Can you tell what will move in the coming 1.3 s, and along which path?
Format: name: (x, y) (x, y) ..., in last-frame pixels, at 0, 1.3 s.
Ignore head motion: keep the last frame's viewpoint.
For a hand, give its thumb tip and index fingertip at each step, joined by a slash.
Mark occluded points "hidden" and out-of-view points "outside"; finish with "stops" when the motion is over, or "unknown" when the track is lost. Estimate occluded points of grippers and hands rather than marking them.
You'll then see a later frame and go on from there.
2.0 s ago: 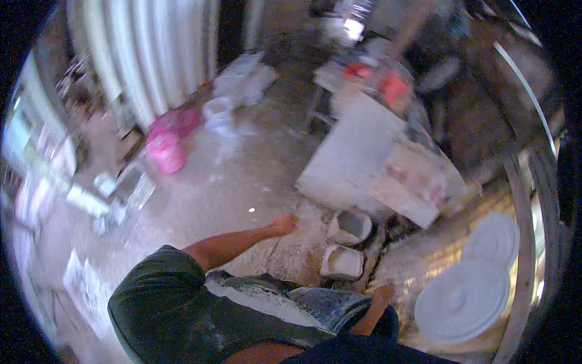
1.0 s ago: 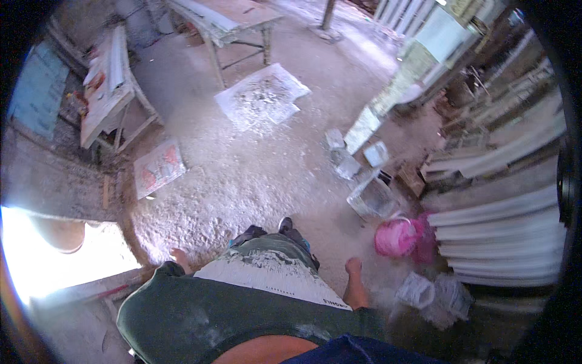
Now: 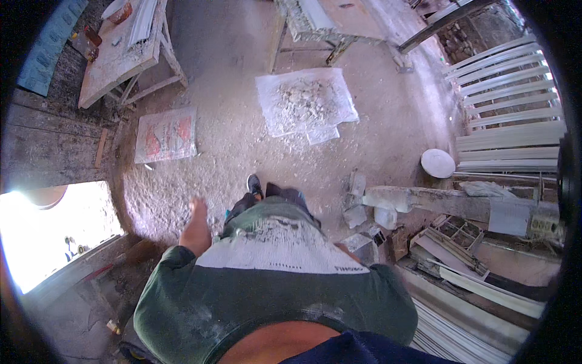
left hand: (191, 192)/(197, 194) (189, 71)/(191, 76)
right hand: (329, 248)/(330, 245) (273, 46)/(273, 46)

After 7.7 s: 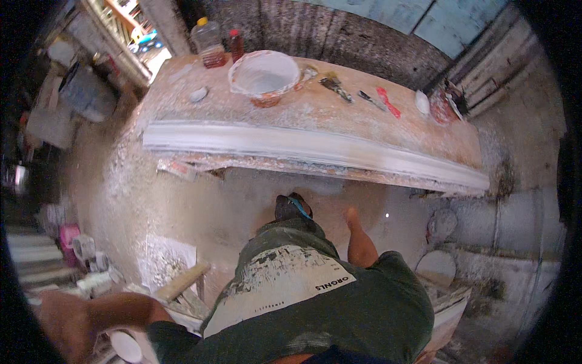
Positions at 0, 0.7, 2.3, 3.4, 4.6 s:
right hand: (340, 207)/(341, 207) (325, 146)/(321, 140) (163, 184)/(164, 187) (153, 216)/(156, 216) (254, 158)/(256, 161)

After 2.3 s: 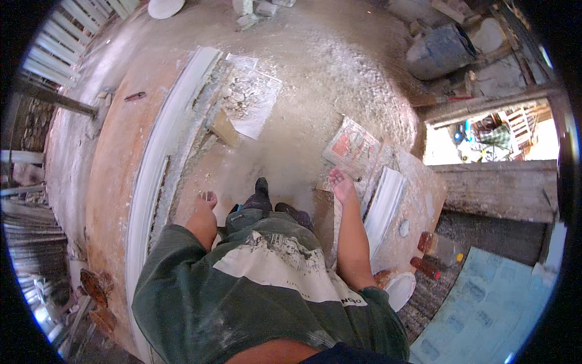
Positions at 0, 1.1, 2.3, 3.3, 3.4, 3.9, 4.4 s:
left hand: (198, 194)/(203, 191) (226, 148)/(227, 149) (268, 145)/(267, 146) (277, 200)/(276, 194) (274, 200)/(272, 193) (212, 239)/(212, 235) (207, 251)/(208, 246)
right hand: (341, 173)/(338, 170) (307, 123)/(305, 126) (335, 280)/(332, 280) (357, 316)/(359, 315) (355, 317)/(357, 317) (366, 292)/(370, 291) (385, 287)/(388, 287)

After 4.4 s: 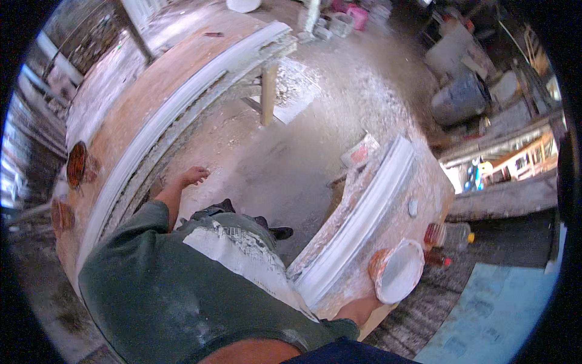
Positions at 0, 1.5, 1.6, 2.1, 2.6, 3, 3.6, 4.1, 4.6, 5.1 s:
metal putty knife: hidden (274, 64) (276, 55) (278, 52) (281, 50) (280, 40) (283, 44) (280, 48) (268, 47) (267, 56)
paintbrush with white and orange handle: hidden (206, 68) (203, 65) (215, 44) (224, 48) (226, 52) (219, 55) (219, 58) (217, 58) (211, 66)
left hand: (206, 176)/(207, 176) (204, 71)/(213, 74) (202, 68)/(211, 70) (214, 48)/(220, 51) (224, 50)/(230, 52) (226, 54)/(232, 56) (219, 57)/(225, 59) (221, 61)/(227, 62) (218, 61)/(224, 62) (213, 69)/(218, 70)
right hand: (380, 287)/(382, 290) (276, 77)/(279, 72) (278, 67)/(280, 63) (280, 62)/(281, 62) (286, 62)/(285, 61) (284, 52)/(282, 51) (288, 54)/(285, 53) (289, 56)/(286, 55) (275, 59)/(272, 56) (273, 67)/(270, 64)

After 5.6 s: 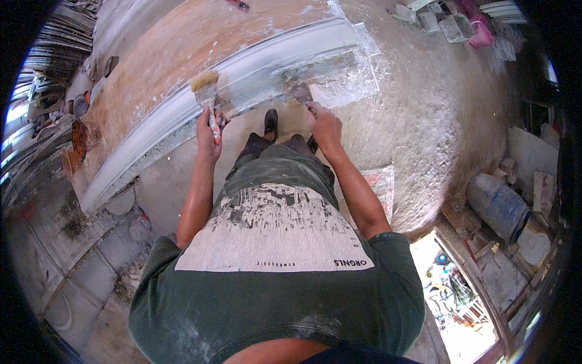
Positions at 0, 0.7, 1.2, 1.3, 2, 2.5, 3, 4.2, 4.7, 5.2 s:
metal putty knife: (304, 96) (335, 70) (351, 64) (340, 69) (334, 83) (331, 75) (342, 69) (316, 73) (353, 70) (370, 70)
paintbrush with white and orange handle: (208, 96) (209, 94) (222, 98) (228, 100) (277, 80) (267, 85) (239, 78) (218, 72) (219, 75) (256, 67)
left hand: (206, 107)/(219, 102) (209, 104)/(220, 101) (223, 111)/(235, 105) (228, 112)/(239, 108) (268, 91)/(267, 103) (257, 93)/(259, 100) (230, 86)/(234, 93) (210, 81)/(213, 89) (212, 84)/(216, 90) (248, 78)/(249, 86)
right hand: (305, 110)/(306, 103) (345, 79)/(342, 76) (359, 73)/(354, 69) (348, 77)/(343, 72) (336, 104)/(335, 94) (325, 94)/(329, 82) (328, 85)/(338, 74) (306, 90)/(314, 77) (351, 84)/(351, 77) (367, 81)/(368, 74)

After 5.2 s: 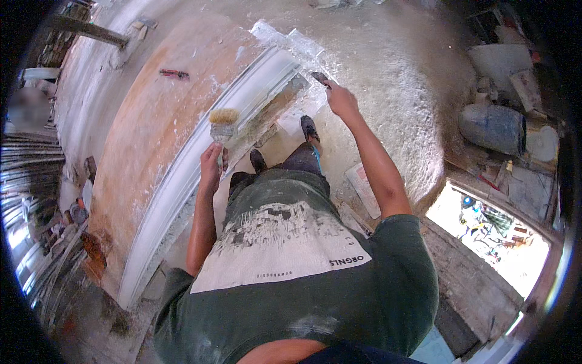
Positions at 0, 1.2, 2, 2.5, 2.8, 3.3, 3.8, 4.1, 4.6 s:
metal putty knife: (322, 80) (284, 113) (324, 67) (309, 73) (312, 72) (295, 55) (299, 39) (278, 45) (232, 92)
paintbrush with white and orange handle: (222, 131) (197, 143) (238, 103) (241, 77) (246, 78) (250, 76) (235, 105) (231, 163) (243, 211)
left hand: (219, 144)/(224, 151) (196, 155)/(201, 162) (239, 114)/(246, 121) (244, 86)/(252, 94) (250, 86)/(253, 92) (251, 86)/(255, 89) (242, 117)/(246, 115) (242, 167)/(242, 159) (249, 213)/(249, 203)
right hand: (324, 92)/(322, 85) (292, 125)/(291, 117) (336, 74)/(332, 72) (320, 79)/(318, 78) (318, 75)/(314, 75) (303, 59)/(301, 59) (306, 45)/(305, 45) (294, 45)/(288, 41) (242, 88)/(234, 88)

